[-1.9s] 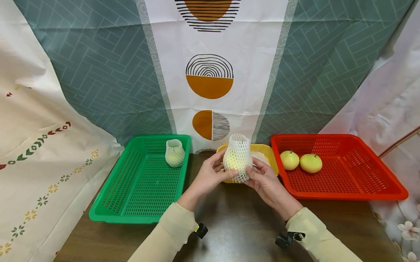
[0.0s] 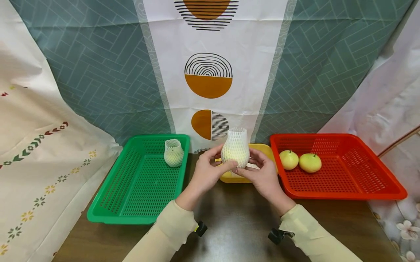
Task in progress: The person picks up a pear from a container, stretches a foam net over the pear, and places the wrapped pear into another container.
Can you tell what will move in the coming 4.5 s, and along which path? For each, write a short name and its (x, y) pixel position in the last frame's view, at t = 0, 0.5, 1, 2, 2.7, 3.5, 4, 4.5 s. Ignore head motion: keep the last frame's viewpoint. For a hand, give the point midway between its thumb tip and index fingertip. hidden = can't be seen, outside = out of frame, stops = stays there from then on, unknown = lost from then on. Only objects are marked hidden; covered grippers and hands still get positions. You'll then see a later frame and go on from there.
pear wrapped in white foam net: (236, 151) (229, 147) (220, 148) (177, 138) (158, 132) (146, 140) (142, 139) (135, 138)
left hand: (230, 152) (229, 150) (223, 148) (180, 139) (160, 133) (147, 140) (142, 139) (135, 137)
right hand: (239, 157) (234, 155) (224, 157) (185, 173) (177, 179) stops

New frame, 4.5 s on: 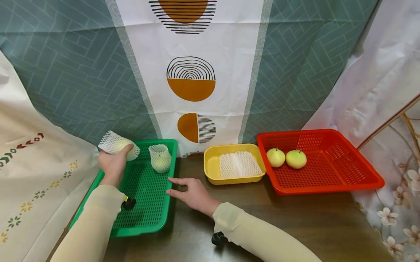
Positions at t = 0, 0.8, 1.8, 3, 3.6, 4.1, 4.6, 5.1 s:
pear wrapped in white foam net: (119, 146) (139, 157) (142, 160) hidden (139, 161) stops
left hand: (119, 145) (134, 158) (139, 160) (148, 132) (189, 142) (206, 164) (230, 161) (259, 166)
right hand: (166, 185) (166, 185) (166, 185) (186, 165) (205, 162) (214, 172) (242, 147) (284, 132)

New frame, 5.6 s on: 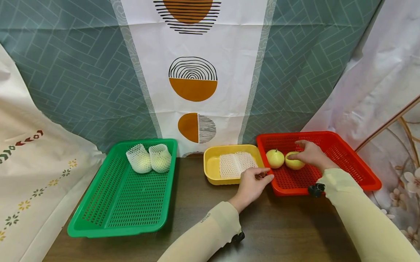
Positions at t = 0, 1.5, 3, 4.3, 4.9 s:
yellow-green pear: (295, 160) (293, 167) (267, 145) (232, 174) (230, 181)
left hand: (271, 174) (271, 175) (260, 171) (226, 173) (226, 183)
right hand: (290, 150) (286, 167) (260, 141) (229, 173) (228, 182)

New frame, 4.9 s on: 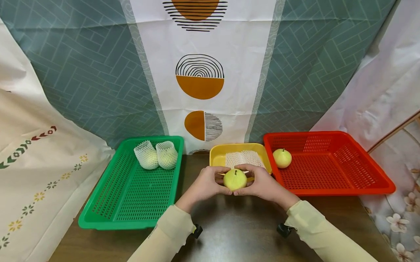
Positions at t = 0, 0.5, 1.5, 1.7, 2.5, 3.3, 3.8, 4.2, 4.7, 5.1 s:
yellow-green pear: (235, 180) (237, 190) (238, 196) stops
left hand: (231, 181) (233, 192) (233, 199) (233, 199) (223, 163) (211, 157) (210, 161) stops
right hand: (233, 180) (234, 191) (235, 197) (235, 198) (237, 184) (245, 158) (245, 165) (246, 170) (249, 170) (250, 166)

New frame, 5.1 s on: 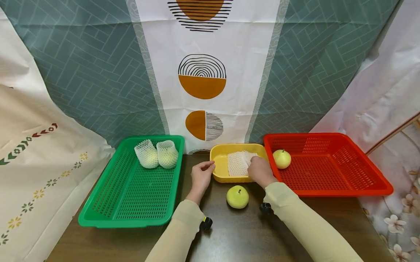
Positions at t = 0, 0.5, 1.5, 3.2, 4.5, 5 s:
white foam net sleeve: (250, 159) (245, 153) (230, 151) (242, 165) (237, 175) (239, 173)
left hand: (212, 163) (212, 163) (225, 161) (232, 162) stops
right hand: (250, 166) (249, 154) (234, 153) unknown

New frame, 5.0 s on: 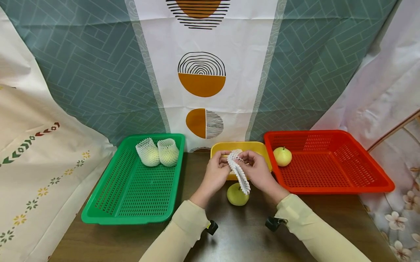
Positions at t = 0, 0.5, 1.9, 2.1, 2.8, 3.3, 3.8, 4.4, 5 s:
white foam net sleeve: (238, 170) (238, 169) (244, 176) (245, 174) (241, 181) (240, 185) stops
left hand: (231, 158) (232, 163) (230, 177) (229, 174) (228, 180) (228, 185) (225, 177) (238, 188) (239, 196)
right hand: (234, 160) (238, 159) (244, 176) (245, 175) (245, 183) (246, 185) (249, 181) (235, 191) (234, 196)

